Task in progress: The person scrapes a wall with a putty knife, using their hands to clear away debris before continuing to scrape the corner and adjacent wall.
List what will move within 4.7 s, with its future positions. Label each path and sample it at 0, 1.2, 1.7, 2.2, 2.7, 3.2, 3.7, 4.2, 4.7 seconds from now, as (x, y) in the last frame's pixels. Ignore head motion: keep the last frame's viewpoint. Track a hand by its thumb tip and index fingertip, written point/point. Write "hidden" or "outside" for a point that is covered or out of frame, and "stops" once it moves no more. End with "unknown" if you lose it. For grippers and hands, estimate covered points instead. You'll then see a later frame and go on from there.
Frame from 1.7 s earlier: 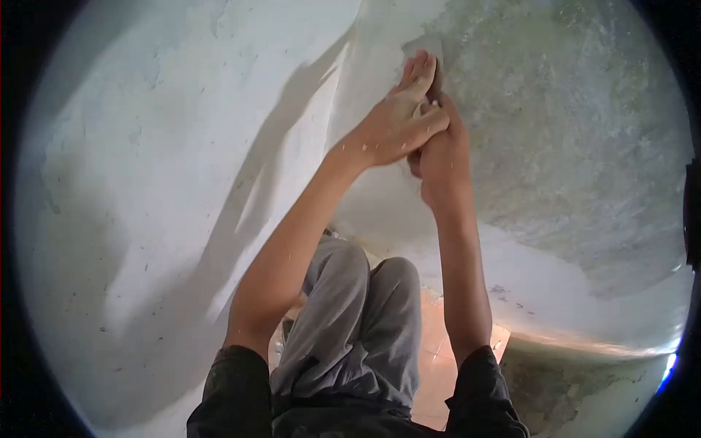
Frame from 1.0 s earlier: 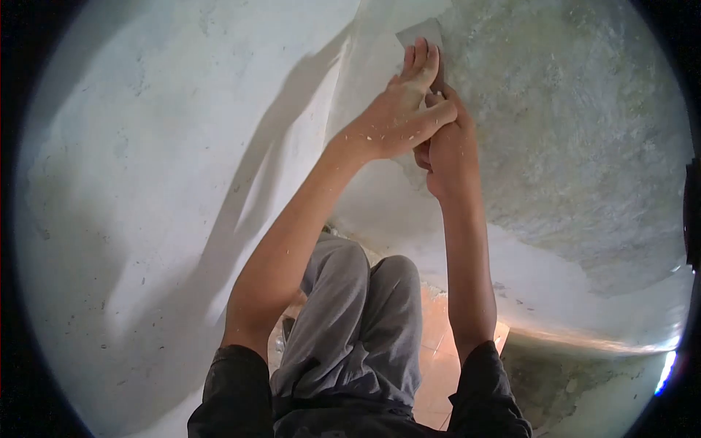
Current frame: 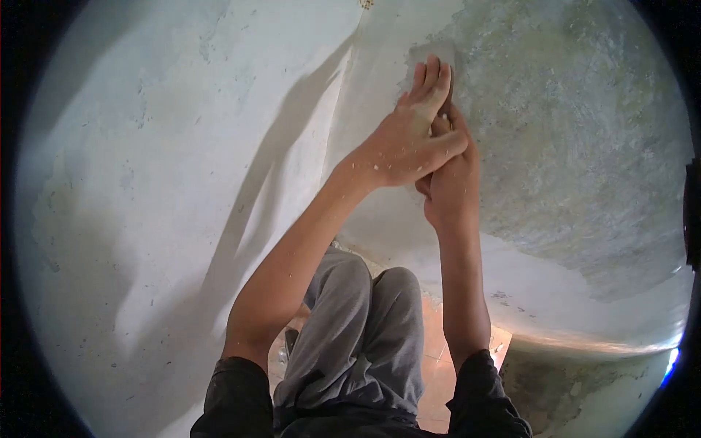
putty knife with yellow handle: (444, 103) (436, 109) (435, 129) (433, 362) (419, 362) (405, 362) (424, 358) (490, 318) (457, 142)
left hand: (455, 145)/(437, 76) (451, 141)/(447, 73) (452, 165)/(434, 102) (277, 317)/(267, 298) (292, 330)/(281, 301) unknown
right hand: (440, 123)/(430, 100) (426, 118)/(426, 91) (435, 144)/(421, 119) (434, 357)/(427, 361) (365, 353)/(366, 357) (400, 364)/(398, 368) (425, 359)/(416, 361) (490, 327)/(477, 328) (457, 166)/(429, 184)

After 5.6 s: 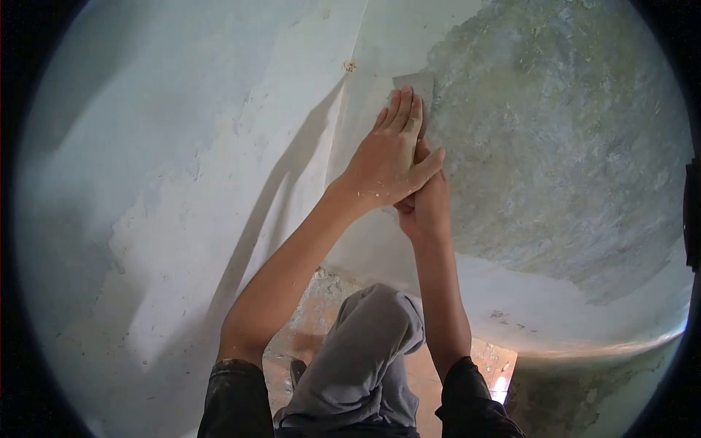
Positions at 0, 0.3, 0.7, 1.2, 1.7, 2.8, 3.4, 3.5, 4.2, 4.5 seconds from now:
putty knife with yellow handle: (422, 127) (422, 131) (420, 119) (417, 125) (412, 125) (409, 131) (406, 122) (408, 129) (411, 117) (408, 129)
left hand: (440, 154)/(410, 96) (437, 154)/(407, 98) (429, 141)/(402, 88) (426, 157)/(403, 98) (423, 157)/(401, 97) (416, 163)/(408, 97) (421, 142)/(396, 81) (420, 159)/(401, 96) (422, 147)/(406, 84) (417, 161)/(404, 96)
right hand: (427, 156)/(404, 143) (423, 153)/(401, 146) (412, 147)/(397, 138) (407, 153)/(395, 153) (398, 151)/(386, 141) (388, 153)/(380, 135) (388, 141)/(379, 122) (387, 150)/(377, 131) (390, 140)/(381, 122) (391, 145)/(378, 130)

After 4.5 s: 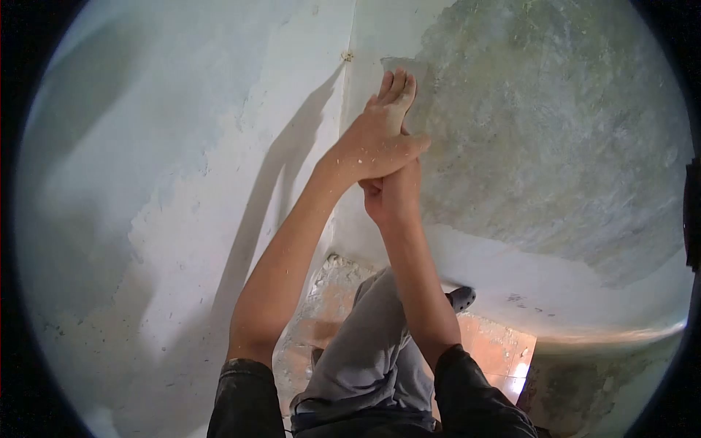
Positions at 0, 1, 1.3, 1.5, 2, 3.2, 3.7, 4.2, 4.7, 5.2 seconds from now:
putty knife with yellow handle: (406, 113) (410, 110) (410, 165) (408, 191) (405, 196) (408, 194) (407, 185) (405, 181) (405, 181) (400, 170)
left hand: (417, 144)/(401, 81) (412, 140)/(407, 76) (421, 188)/(404, 129) (424, 212)/(400, 161) (413, 212)/(396, 171) (417, 211)/(396, 170) (412, 204)/(393, 164) (407, 203)/(390, 161) (409, 202)/(391, 161) (411, 191)/(386, 152)
right hand: (390, 130)/(377, 116) (389, 123)/(382, 106) (402, 180)/(393, 161) (407, 197)/(389, 200) (404, 199)/(387, 209) (409, 213)/(404, 199) (405, 200)/(405, 188) (403, 198)/(405, 184) (401, 203)/(405, 186) (394, 196)/(404, 172)

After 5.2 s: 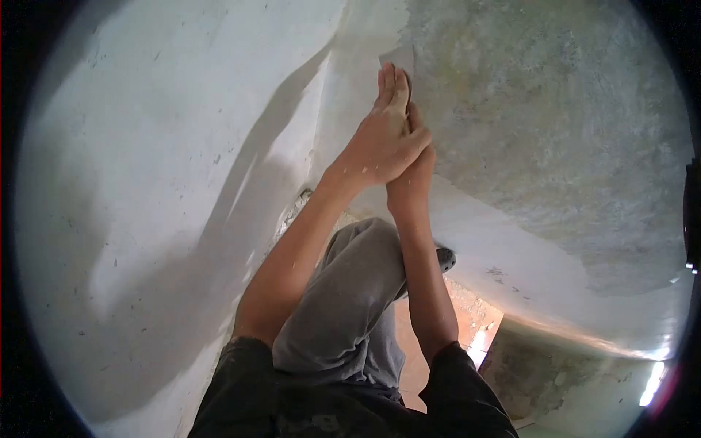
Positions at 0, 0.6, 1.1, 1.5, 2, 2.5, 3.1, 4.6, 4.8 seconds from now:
putty knife with yellow handle: (407, 99) (413, 115) (424, 115) (418, 105) (425, 109) (424, 99) (416, 98) (421, 91) (419, 84)
left hand: (420, 127)/(392, 74) (410, 127)/(396, 71) (439, 143)/(411, 82) (440, 128)/(408, 67) (447, 127)/(409, 64) stops
right hand: (394, 131)/(412, 103) (393, 140)/(402, 118) (405, 134)/(419, 114) (402, 133)/(422, 103) (405, 138)/(413, 114) (411, 135)/(420, 106) (403, 125)/(409, 98) (406, 119)/(410, 96) (407, 110)/(408, 91)

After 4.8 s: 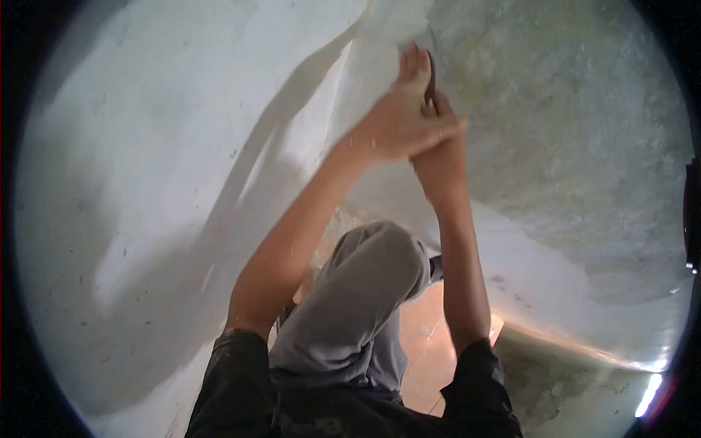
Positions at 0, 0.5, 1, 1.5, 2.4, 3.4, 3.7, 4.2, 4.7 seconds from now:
putty knife with yellow handle: (429, 88) (435, 86) (434, 95) (426, 94) (349, 188) (497, 393) (418, 366) (451, 325) (372, 284)
left hand: (466, 115)/(415, 54) (478, 119)/(421, 52) (476, 134)/(421, 60) (457, 126)/(415, 59) (312, 238)/(306, 214) (273, 325)/(268, 285) (258, 337)/(261, 288) (290, 321)/(294, 269) (383, 269)/(394, 259)
right hand: (416, 113)/(418, 94) (429, 108)/(422, 99) (407, 131)/(410, 108) (413, 126)/(412, 104) (350, 216)/(355, 190) (493, 397)/(482, 395) (417, 360)/(412, 372) (448, 330)/(442, 319) (379, 288)/(365, 287)

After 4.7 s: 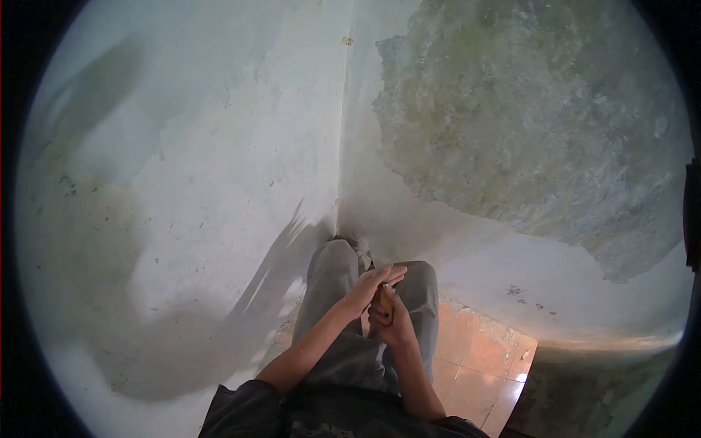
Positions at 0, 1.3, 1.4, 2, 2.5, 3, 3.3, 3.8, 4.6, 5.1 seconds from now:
putty knife with yellow handle: (384, 285) (392, 219) (391, 195) (394, 122) (396, 110) (402, 110) (397, 108) (406, 113) (399, 107) (394, 100)
left hand: (389, 267)/(401, 265) (395, 206)/(350, 175) (402, 187)/(369, 155) (399, 120)/(386, 105) (404, 114)/(387, 101) (415, 120)/(392, 99) (405, 118)/(389, 98) (413, 121)/(388, 96) (409, 117)/(384, 87) (405, 110)/(386, 90)
right hand: (391, 287)/(379, 289) (401, 230)/(388, 240) (398, 209)/(384, 215) (400, 128)/(387, 130) (400, 121)/(387, 124) (407, 123)/(400, 108) (393, 120)/(382, 106) (403, 118)/(394, 107) (395, 120)/(381, 112) (394, 117)/(384, 117)

